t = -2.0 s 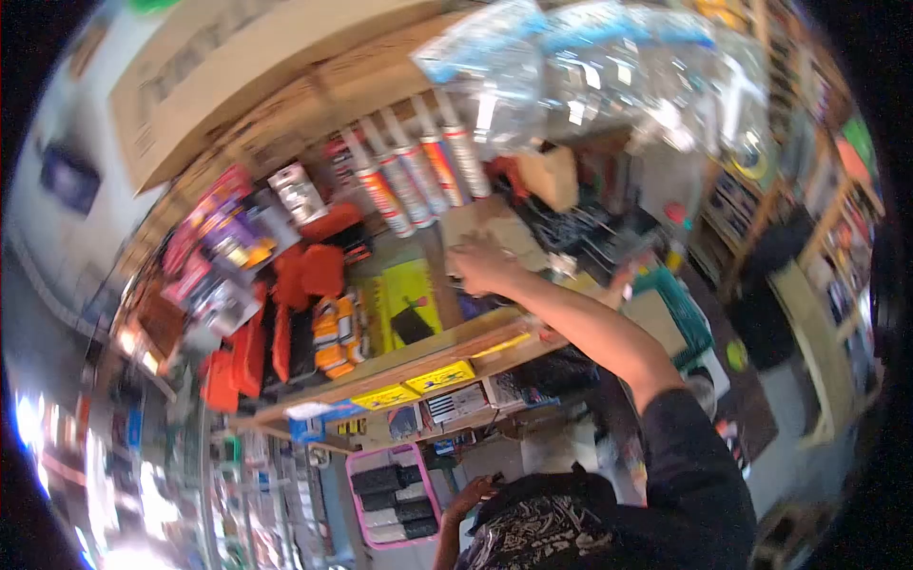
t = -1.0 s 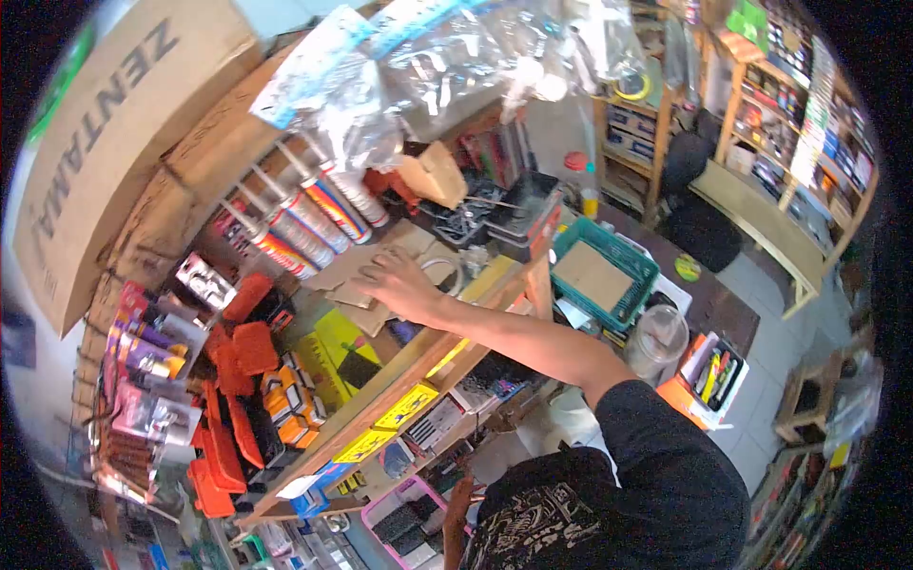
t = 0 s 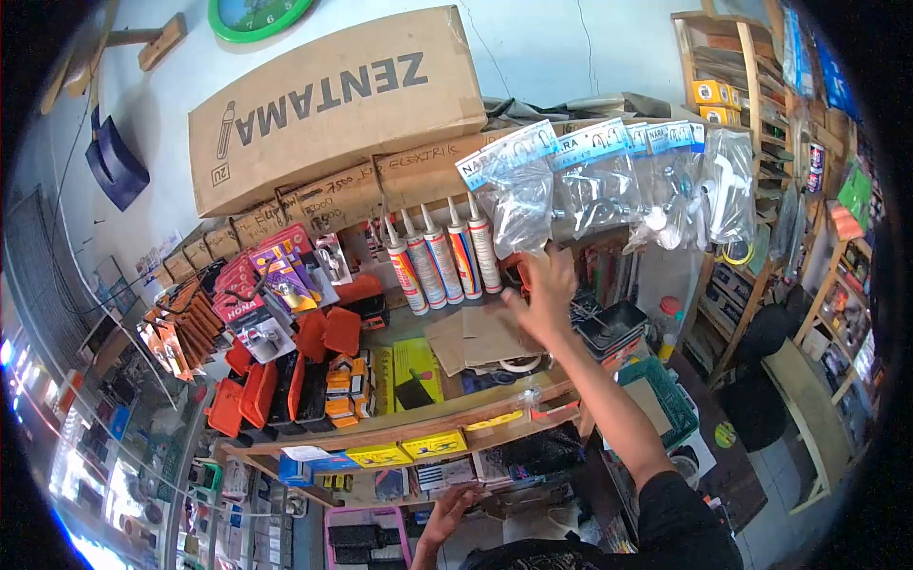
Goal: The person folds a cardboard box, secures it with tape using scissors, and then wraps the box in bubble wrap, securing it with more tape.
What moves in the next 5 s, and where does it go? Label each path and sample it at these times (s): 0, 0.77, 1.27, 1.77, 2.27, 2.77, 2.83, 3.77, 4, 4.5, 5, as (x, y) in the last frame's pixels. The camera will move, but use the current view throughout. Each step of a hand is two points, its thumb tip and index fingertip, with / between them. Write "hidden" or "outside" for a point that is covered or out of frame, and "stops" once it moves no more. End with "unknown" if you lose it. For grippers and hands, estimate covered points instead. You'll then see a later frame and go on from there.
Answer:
small brown cardboard box: (531, 274) (497, 375) (532, 464) (541, 474) (539, 507) (541, 529) (543, 527) (520, 523) (485, 514) (443, 453) (378, 406)
left hand: (469, 492)/(476, 485) (462, 471)/(430, 438) (516, 496)/(486, 454) (520, 494)/(501, 462) (529, 510)/(455, 490) (538, 528)/(513, 506) (541, 530)/(515, 510) (517, 537)/(485, 514) (485, 532)/(451, 500) (444, 483)/(443, 455) (365, 440)/(391, 427)
right hand: (508, 302)/(520, 266) (529, 391)/(543, 368) (558, 469)/(550, 411) (540, 498)/(526, 435) (545, 476)/(549, 447) (558, 493)/(553, 480) (561, 495)/(559, 480) (572, 490)/(561, 435) (530, 512)/(530, 446) (483, 489)/(487, 450) (465, 451)/(466, 433)

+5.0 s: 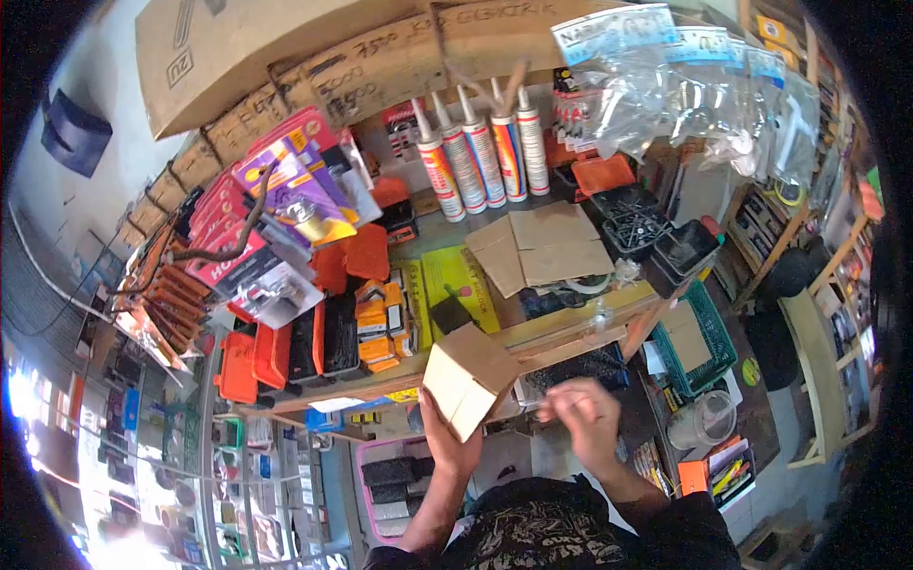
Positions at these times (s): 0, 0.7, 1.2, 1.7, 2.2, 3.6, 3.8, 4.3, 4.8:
small brown cardboard box: (468, 379) (521, 423) (530, 413) (519, 408) (543, 389) (472, 296) (470, 298) (434, 312) (434, 312)
purple padlock pack: (297, 197) (297, 197) (297, 197) (297, 197) (297, 197) (297, 197) (297, 197) (298, 195) (283, 223)
left hand: (420, 396)/(446, 372) (483, 454)/(475, 437) (486, 441)/(489, 425) (488, 441)/(504, 415) (518, 433)/(502, 413) (453, 323)/(438, 291) (460, 328)/(436, 284) (396, 371)/(362, 341) (416, 366)/(390, 329)
right hand: (556, 406)/(554, 382) (541, 431)/(493, 426) (497, 479)/(485, 438) (539, 404)/(550, 358) (555, 407)/(579, 332) (597, 355)/(591, 345) (547, 345)/(538, 332) (339, 233)/(348, 225) (331, 223)/(343, 242)

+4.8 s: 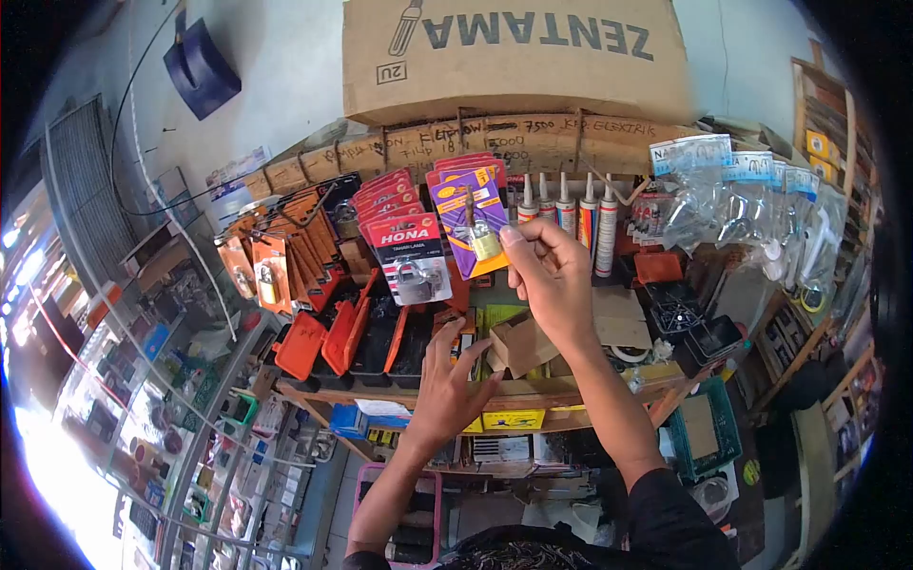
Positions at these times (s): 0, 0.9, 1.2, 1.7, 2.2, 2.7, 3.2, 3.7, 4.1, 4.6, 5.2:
purple padlock pack: (474, 224) (480, 215) (486, 244) (498, 245) (596, 295) (598, 334) (571, 308) stops
roll of clear tape: (629, 352) (629, 352) (629, 352) (629, 352) (629, 352) (629, 352) (629, 352) (629, 352) (634, 351) (645, 382) (620, 401)
left hand: (494, 375)/(486, 338) (524, 373)/(518, 339) (508, 373)/(505, 338) (521, 390)/(520, 350) (542, 355)/(527, 310) (533, 348)/(528, 313) (534, 363)/(539, 331) (533, 370)/(546, 343) (544, 364)/(553, 322) (590, 398)/(591, 372) (595, 402)/(585, 392)
right hand: (506, 236)/(503, 252) (511, 236)/(504, 236) (518, 265)/(510, 265) (568, 262)/(547, 262) (635, 304)/(626, 307) (616, 330)/(615, 341) (584, 304)/(589, 306) (649, 338)/(649, 337) (641, 357)/(641, 352) (652, 411)/(656, 401) (622, 445)/(632, 424)

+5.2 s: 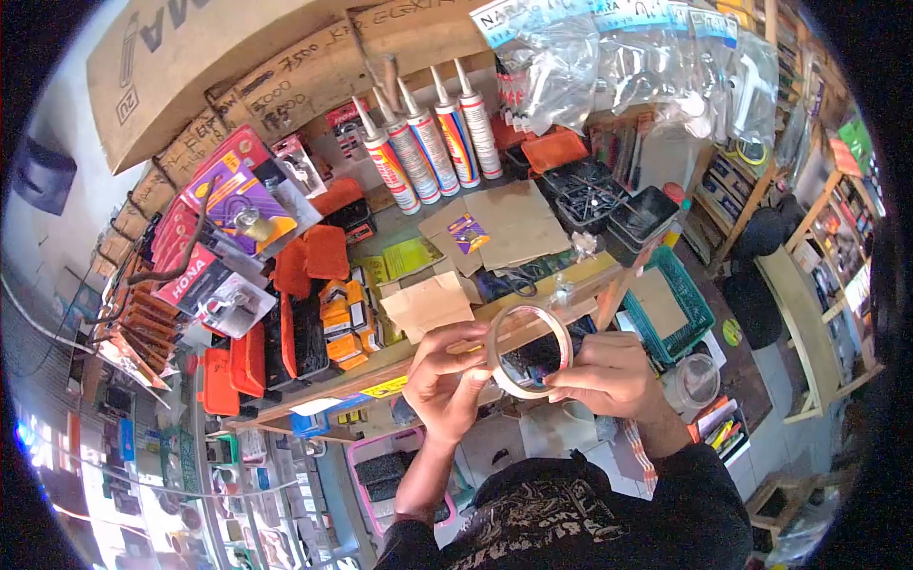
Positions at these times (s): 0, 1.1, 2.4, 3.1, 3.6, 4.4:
roll of clear tape: (529, 352) (501, 367) (489, 423) (515, 463) (507, 461) (528, 357)
left hand: (492, 367)/(477, 356) (448, 347)/(452, 349) (457, 389)/(466, 389) (516, 446)/(507, 444) (517, 442)/(512, 428) (506, 352)/(492, 324)
right hand: (551, 400)/(552, 379) (522, 408)/(522, 388) (504, 460)/(498, 447) (513, 449)/(508, 442) (507, 443)/(508, 446) (505, 346)/(509, 335)

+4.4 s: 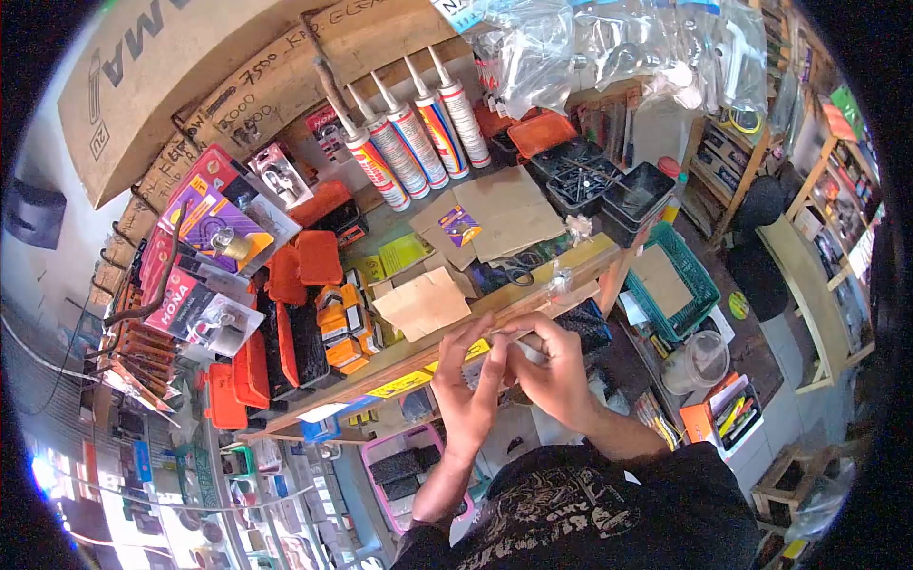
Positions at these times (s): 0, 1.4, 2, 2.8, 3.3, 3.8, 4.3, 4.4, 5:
roll of clear tape: (525, 352) (552, 482) (558, 481) (598, 468) (614, 476) stops
black-handled scissors: (514, 272) (510, 270) (517, 272) (649, 429) (643, 464) (621, 464) (622, 462) (620, 464) (616, 471)
left hand: (502, 349)/(486, 320) (557, 461)/(558, 451) (563, 455)/(560, 451) (580, 435)/(594, 432) (612, 446)/(615, 441) (613, 447)/(616, 442) (615, 450)/(617, 444) stops
right hand: (500, 343)/(504, 330) (514, 276)/(514, 261) (534, 281)/(528, 261) (681, 449)/(660, 412) (679, 468)/(652, 440) (660, 469)/(632, 437) (662, 466)/(637, 433) (663, 466)/(637, 435) (661, 472)/(633, 442)

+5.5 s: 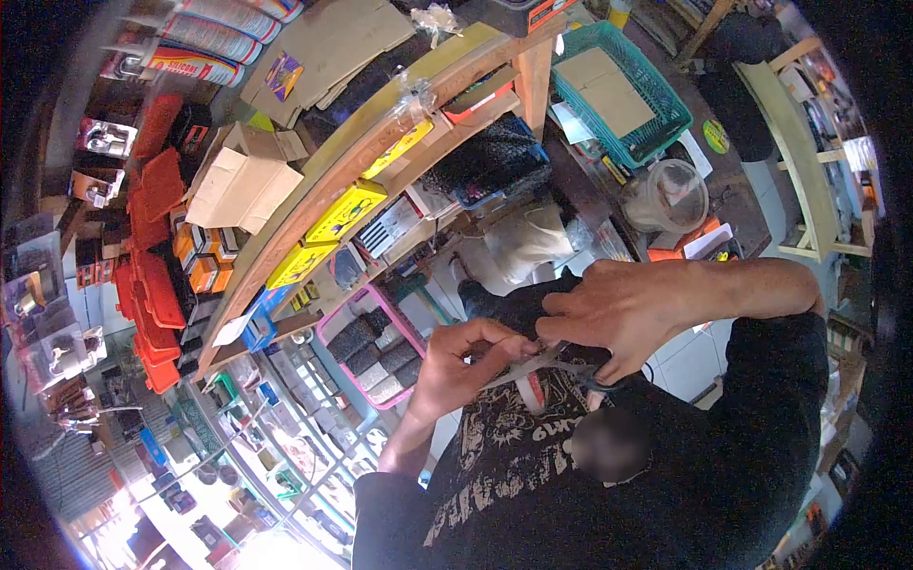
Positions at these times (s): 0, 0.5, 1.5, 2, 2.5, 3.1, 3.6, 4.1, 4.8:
roll of clear tape: (531, 390) (533, 344) (349, 54) (343, 62) stops
black-handled scissors: (548, 359) (487, 153) (334, 93) stops
left hand: (518, 349)/(520, 347) (549, 382)/(498, 296) (382, 62)/outside (202, 341)/(188, 158) (212, 232)/(137, 207) (257, 188)/(237, 163) (259, 189)/(239, 165) (276, 184)/(235, 149) (278, 181)/(244, 150)
right hand: (602, 382)/(562, 337) (548, 199)/(514, 111) (408, 81)/(400, 29) (215, 175)/(218, 101) (222, 183)/(232, 129) (253, 141)/(264, 110) (255, 143)/(265, 110) (256, 143)/(261, 111) (276, 117)/(269, 87)

